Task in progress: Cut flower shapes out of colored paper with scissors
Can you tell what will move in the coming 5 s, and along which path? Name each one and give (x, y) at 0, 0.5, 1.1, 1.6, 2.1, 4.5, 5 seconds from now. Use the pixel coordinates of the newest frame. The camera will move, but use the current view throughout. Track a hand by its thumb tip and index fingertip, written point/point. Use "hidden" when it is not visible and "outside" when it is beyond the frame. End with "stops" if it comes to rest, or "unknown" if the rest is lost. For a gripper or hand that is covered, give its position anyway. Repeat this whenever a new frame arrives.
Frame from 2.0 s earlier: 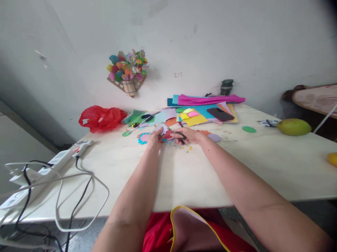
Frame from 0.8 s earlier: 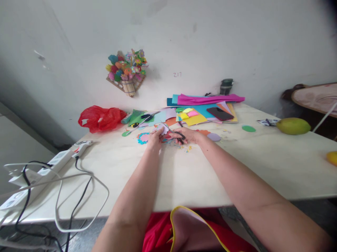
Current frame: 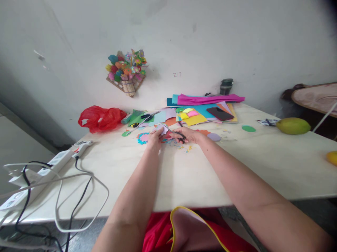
right hand: (169, 135)/(175, 138) (167, 137)/(175, 138) (168, 138)/(175, 139) (169, 138)/(175, 139) (169, 137)/(174, 138) (163, 130)/(170, 135) (163, 132)/(169, 135)

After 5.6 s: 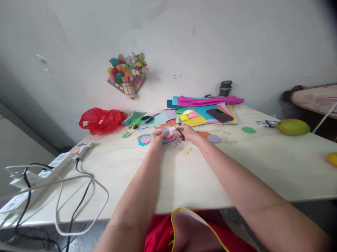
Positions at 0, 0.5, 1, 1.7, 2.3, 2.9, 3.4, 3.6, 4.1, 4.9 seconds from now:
lavender paper flower: (167, 132) (173, 136) (172, 134) (168, 132) stops
left hand: (169, 131)/(166, 134) (175, 136)/(171, 138) (174, 135)/(169, 137) unknown
right hand: (169, 133)/(175, 133) (174, 130)/(178, 126) (175, 133)/(176, 128) (172, 133)/(176, 132) (171, 135)/(176, 139) (171, 138)/(178, 141) stops

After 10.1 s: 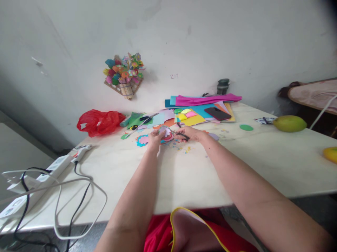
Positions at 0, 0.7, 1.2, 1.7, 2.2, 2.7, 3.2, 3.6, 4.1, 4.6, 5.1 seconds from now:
black-handled scissors: (176, 133) (176, 133) (175, 132) (174, 131) (172, 131) (172, 131) (175, 129) (178, 125) (177, 127) (176, 128) (175, 131)
lavender paper flower: (166, 132) (166, 131) (166, 131) (165, 130) (165, 129) (165, 130) (167, 132) (171, 137) (170, 135) (168, 133) (162, 130)
right hand: (173, 139)/(176, 139) (171, 139)/(174, 139) (169, 138)/(173, 138) (168, 135)/(174, 137) (165, 135)/(171, 136) (165, 137)/(171, 137) (169, 135)/(173, 134) (172, 131)/(174, 127) (174, 133)/(173, 129) (171, 133)/(172, 129) (169, 133)/(175, 140)

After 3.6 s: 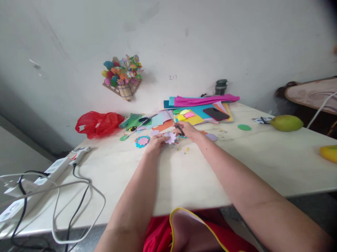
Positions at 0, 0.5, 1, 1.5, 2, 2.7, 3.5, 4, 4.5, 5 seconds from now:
black-handled scissors: (176, 125) (175, 128) (175, 129) (174, 131) (172, 134) stops
lavender paper flower: (170, 138) (169, 136) (166, 134) (161, 131) stops
left hand: (171, 138)/(166, 139) (170, 137)/(167, 137) (168, 135)/(164, 135) (162, 132)/(158, 134) stops
right hand: (170, 132)/(173, 128) (173, 134)/(172, 129) (170, 134)/(171, 130) (168, 134)/(174, 141) (167, 138)/(174, 142) (167, 139)/(174, 141) (168, 138)/(174, 140) stops

